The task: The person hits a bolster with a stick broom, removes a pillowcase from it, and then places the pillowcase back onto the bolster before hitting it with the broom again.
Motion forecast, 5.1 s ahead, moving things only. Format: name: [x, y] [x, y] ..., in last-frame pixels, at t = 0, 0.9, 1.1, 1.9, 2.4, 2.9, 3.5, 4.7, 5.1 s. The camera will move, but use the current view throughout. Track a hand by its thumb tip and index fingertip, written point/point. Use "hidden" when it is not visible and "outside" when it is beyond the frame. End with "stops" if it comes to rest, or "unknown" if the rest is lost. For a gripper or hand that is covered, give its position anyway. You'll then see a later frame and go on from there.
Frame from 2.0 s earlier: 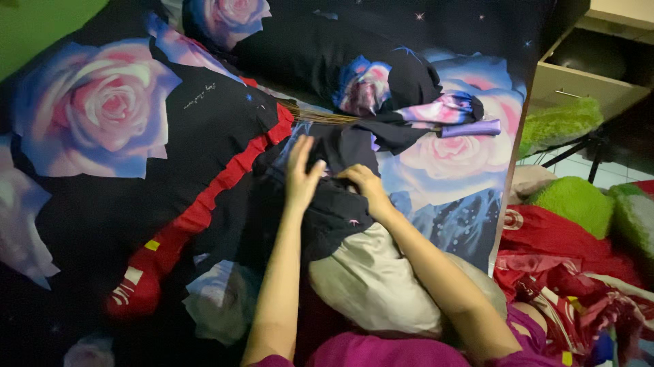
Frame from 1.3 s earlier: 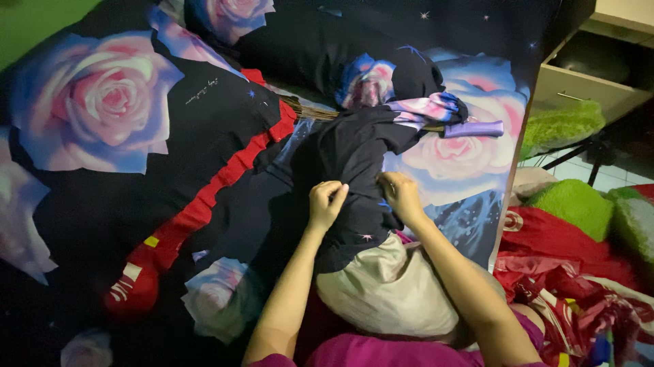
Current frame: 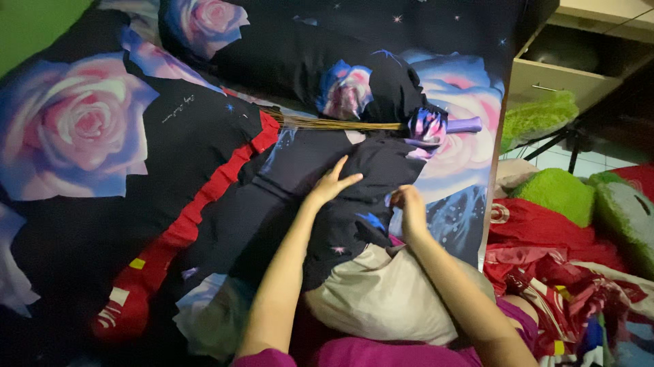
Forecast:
beige bolster pillow: [382, 294] [385, 295] [389, 296] [385, 307] [390, 289] [438, 237] [458, 235] [477, 269] [479, 264]
dark rose-print bolster pillowcase: [368, 199] [371, 199] [373, 203] [372, 214] [353, 188] [317, 159] [328, 170] [350, 202] [343, 196]
left hand: [358, 177]/[343, 157] [358, 189]/[361, 175] [355, 186]/[358, 171] [353, 206]/[339, 177] [318, 170]/[302, 160] [283, 170]/[272, 163] [301, 178]/[283, 174] [306, 169]/[279, 160] [363, 190]/[359, 189]
right hand: [402, 192]/[396, 195] [395, 157]/[391, 150] [401, 167]/[399, 165] [391, 203]/[402, 188] [394, 205]/[404, 176] [457, 195]/[449, 184] [404, 202]/[400, 171] [374, 235]/[381, 217] [370, 226]/[383, 204]

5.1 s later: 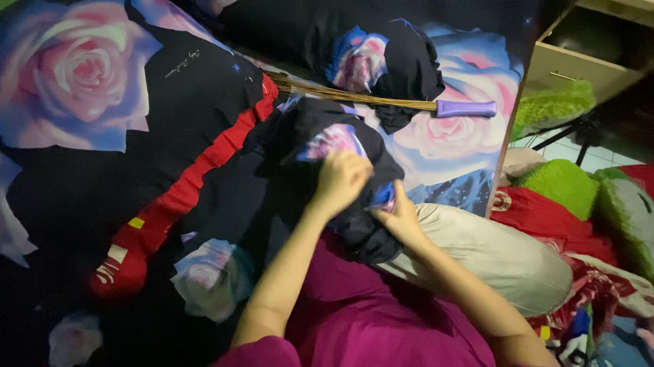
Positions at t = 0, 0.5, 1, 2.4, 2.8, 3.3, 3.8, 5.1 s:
beige bolster pillow: [480, 255] [487, 253] [486, 259] [493, 259] [492, 258] [494, 262] [492, 258] [501, 259]
dark rose-print bolster pillowcase: [347, 178] [357, 185] [371, 191] [361, 193] [357, 192] [363, 196] [357, 188] [385, 200]
left hand: [370, 174]/[365, 172] [393, 233]/[389, 227] [401, 152]/[400, 138] [380, 189]/[370, 150] [356, 178]/[354, 145] [370, 195]/[370, 168] [373, 208]/[370, 203] [376, 182]/[376, 182]
right hand: [373, 211]/[388, 190] [392, 198]/[401, 179] [380, 235]/[372, 209] [384, 181]/[382, 164] [384, 202]/[375, 194] [394, 195]/[390, 182] [373, 201]/[389, 151] [398, 182]/[421, 143]

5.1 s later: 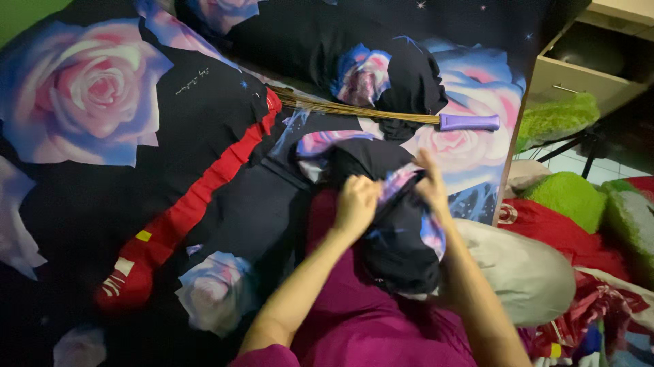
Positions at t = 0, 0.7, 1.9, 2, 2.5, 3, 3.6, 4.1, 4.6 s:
beige bolster pillow: [506, 267] [497, 273] [506, 267] [509, 267] [531, 277] [514, 280] [522, 279] stops
dark rose-print bolster pillowcase: [388, 209] [386, 212] [370, 208] [370, 211] [390, 227] [390, 230] [398, 242] stops
left hand: [379, 190]/[379, 191] [381, 189]/[342, 172] [340, 189]/[324, 166] [338, 187]/[329, 170] [348, 197]/[345, 185] [363, 186]/[364, 177] [387, 203]/[370, 181] [367, 192]/[369, 175] [375, 238]/[375, 236]
right hand: [401, 191]/[422, 152] [414, 209]/[414, 218] [384, 183]/[388, 168] [385, 175]/[384, 170] [378, 100]/[380, 85] [404, 185]/[406, 177] [421, 227]/[420, 224] [416, 222]/[414, 208] [413, 211]/[416, 199]

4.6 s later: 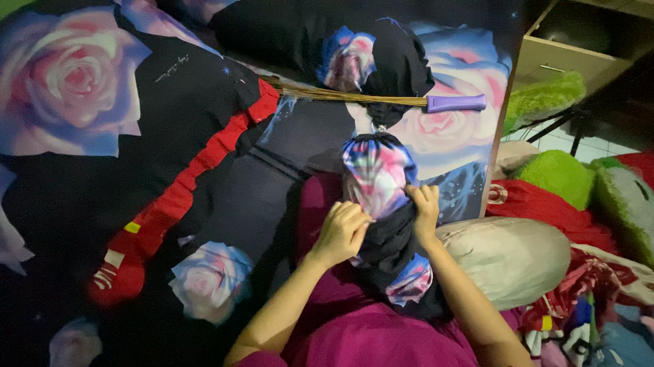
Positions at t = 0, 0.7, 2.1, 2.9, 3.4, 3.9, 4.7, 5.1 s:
beige bolster pillow: [508, 260] [508, 261] [439, 240] [458, 253] [472, 259] [427, 228] [411, 271] [421, 274]
dark rose-print bolster pillowcase: [388, 229] [390, 224] [358, 122] [374, 138] [371, 143] [384, 106] [374, 133] [377, 148]
left hand: [366, 226]/[365, 224] [347, 189]/[344, 183] [379, 163]/[335, 134] [388, 182]/[350, 171] [407, 223]/[373, 195] [401, 187]/[373, 151] [416, 194]/[409, 176] [402, 212]/[403, 210]
right hand: [405, 199]/[407, 188] [401, 203]/[414, 182] [410, 167]/[409, 150] [459, 195]/[465, 192] [433, 220]/[438, 181] [443, 166]/[446, 150] [415, 195]/[426, 171] [434, 184]/[435, 178]

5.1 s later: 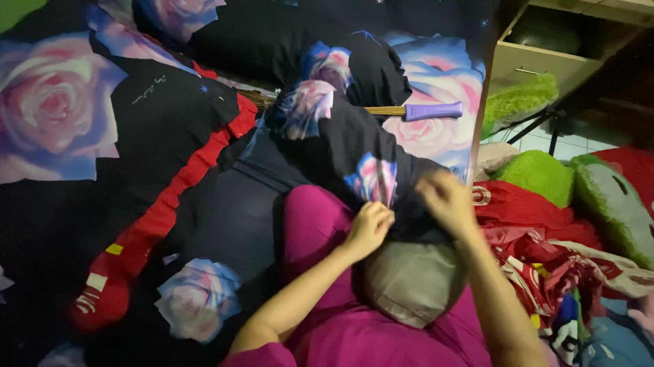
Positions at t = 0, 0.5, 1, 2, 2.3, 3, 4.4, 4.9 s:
beige bolster pillow: [413, 280] [411, 291] [408, 289] [422, 272] [454, 166] [467, 193] [413, 149] [413, 159]
dark rose-print bolster pillowcase: [363, 158] [368, 177] [359, 174] [358, 167] [325, 180] [317, 221] [301, 186] [283, 208]
left hand: [391, 220]/[391, 217] [372, 152]/[353, 127] [401, 201]/[387, 208] [378, 189]/[347, 169] [323, 166]/[307, 180] [313, 166]/[303, 176] [283, 229]/[253, 214] [327, 179]/[304, 177]
right hand: [420, 190]/[421, 184] [400, 194]/[407, 175] [400, 196]/[396, 166] [389, 172]/[395, 151] [353, 192]/[344, 181] [385, 193]/[392, 190] [415, 206]/[419, 183] [405, 187]/[407, 187]

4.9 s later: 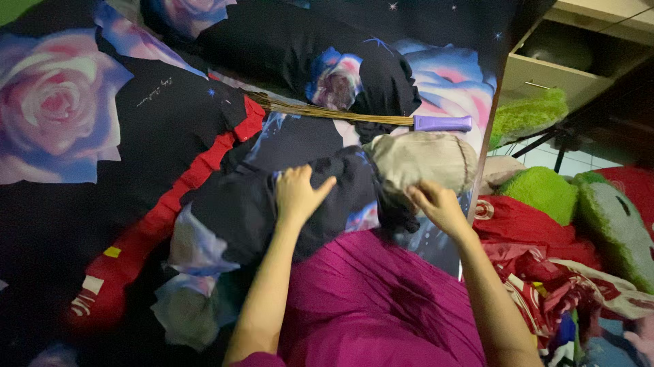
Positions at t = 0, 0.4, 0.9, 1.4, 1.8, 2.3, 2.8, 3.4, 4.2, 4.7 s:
beige bolster pillow: [421, 165] [429, 166] [470, 165] [481, 182] [495, 200] [491, 164] [509, 182] [439, 152] [483, 143] hidden
dark rose-print bolster pillowcase: [286, 209] [285, 222] [338, 221] [322, 242] [321, 243] [358, 234] [364, 253] [321, 197] [361, 215] [349, 206]
left hand: [333, 182]/[309, 178] [339, 214]/[320, 211] [337, 210]/[309, 217] [398, 229]/[386, 204] [400, 222]/[391, 199] [378, 209]/[372, 195] [397, 219]/[394, 218] [347, 190]/[351, 175] [309, 191]/[295, 190] [321, 186]/[295, 179]
right hand: [411, 193]/[413, 193] [372, 163]/[375, 166] [483, 188]/[479, 195] [442, 179]/[446, 172] [423, 181]/[425, 178] [512, 178]/[505, 184] [446, 171]/[458, 161] [430, 169]/[431, 170] [505, 154]/[500, 162] [468, 157]/[472, 161]

